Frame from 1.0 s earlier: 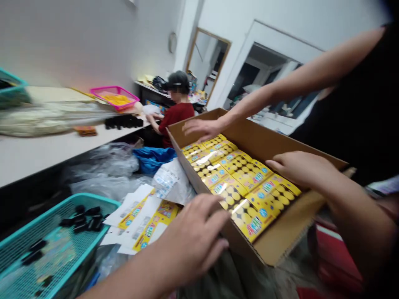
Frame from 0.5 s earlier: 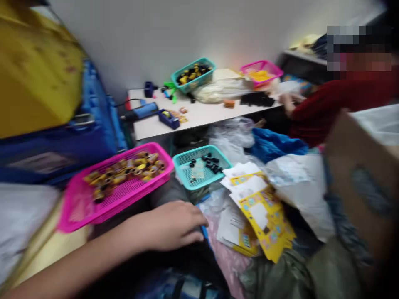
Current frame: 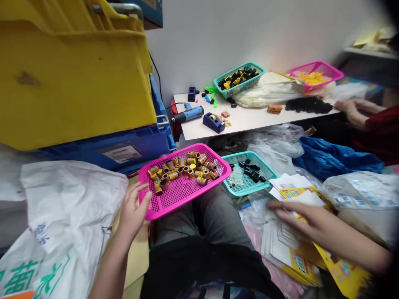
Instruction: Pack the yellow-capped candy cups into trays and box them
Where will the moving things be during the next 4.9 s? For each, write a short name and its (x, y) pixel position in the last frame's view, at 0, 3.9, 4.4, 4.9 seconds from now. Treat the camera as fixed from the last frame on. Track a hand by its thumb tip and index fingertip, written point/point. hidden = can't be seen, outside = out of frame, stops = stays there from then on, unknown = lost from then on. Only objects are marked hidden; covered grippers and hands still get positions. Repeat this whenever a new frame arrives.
pink mesh basket of candy cups: (184, 177) (286, 175) (173, 185) (152, 198)
yellow and white windowed display box: hidden (96, 192) (59, 212) (139, 223)
left hand: (151, 190)/(149, 186) (77, 204)/(100, 195) (33, 223)/(64, 211) (106, 217)/(118, 213)
right hand: (242, 163)/(242, 159) (296, 200)/(285, 192) (208, 191)/(199, 194) (181, 168)/(175, 168)

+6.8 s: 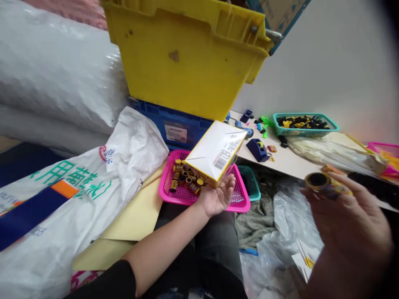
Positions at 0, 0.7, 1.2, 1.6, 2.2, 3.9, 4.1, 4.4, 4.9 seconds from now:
yellow and white windowed display box: (216, 153) (245, 171) (227, 161) (209, 217) (174, 222) (167, 226) (168, 225) (168, 224) (169, 222)
yellow-capped candy cup: (325, 184) (264, 132) (258, 137) hidden hidden (143, 232) stops
left hand: (220, 179)/(231, 174) (233, 178)/(244, 177) (227, 182)/(237, 179) (184, 184)/(188, 187) (154, 204)/(162, 204) (142, 210)/(154, 213) unknown
right hand: (333, 189)/(325, 175) (276, 123)/(258, 130) (271, 131)/(257, 137) unknown

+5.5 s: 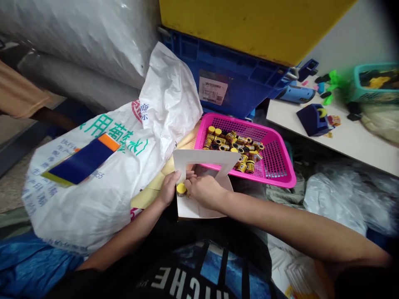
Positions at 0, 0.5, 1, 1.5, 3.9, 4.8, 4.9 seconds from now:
yellow-capped candy cup: hidden hidden hidden (224, 186) (210, 187) stops
yellow-capped candy cup: hidden hidden hidden hidden (281, 183) (234, 184) (233, 184)
right hand: (193, 187)/(190, 185) (190, 193)/(191, 188) (229, 152)/(231, 146) (227, 186)/(222, 184) (287, 166)/(270, 185) (217, 190)/(217, 188) (216, 189)/(217, 188)

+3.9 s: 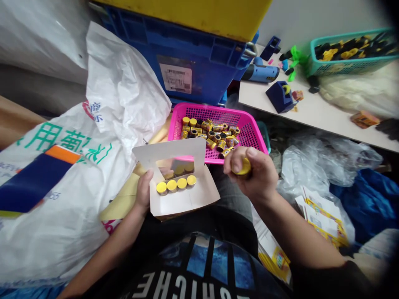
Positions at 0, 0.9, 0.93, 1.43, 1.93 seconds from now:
yellow-capped candy cup: (242, 166) (208, 174) (208, 174) (198, 176) hidden
right hand: (244, 148)/(235, 170) (196, 182)/(196, 181) (196, 181)/(197, 181) (229, 153)/(222, 153) (191, 196)/(170, 195)

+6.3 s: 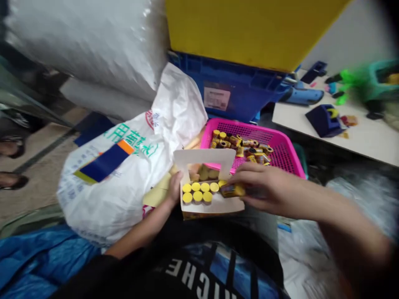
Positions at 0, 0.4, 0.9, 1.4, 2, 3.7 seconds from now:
yellow-capped candy cup: (233, 191) (215, 196) (217, 195) (217, 195) (217, 195) hidden
yellow-capped candy cup: hidden hidden hidden (236, 186) (227, 195) (227, 195)
right hand: (245, 193)/(230, 185) (219, 196)/(214, 195) (249, 162)/(248, 155) (239, 190)/(229, 179) (243, 153)/(249, 149) (193, 212)/(191, 217)

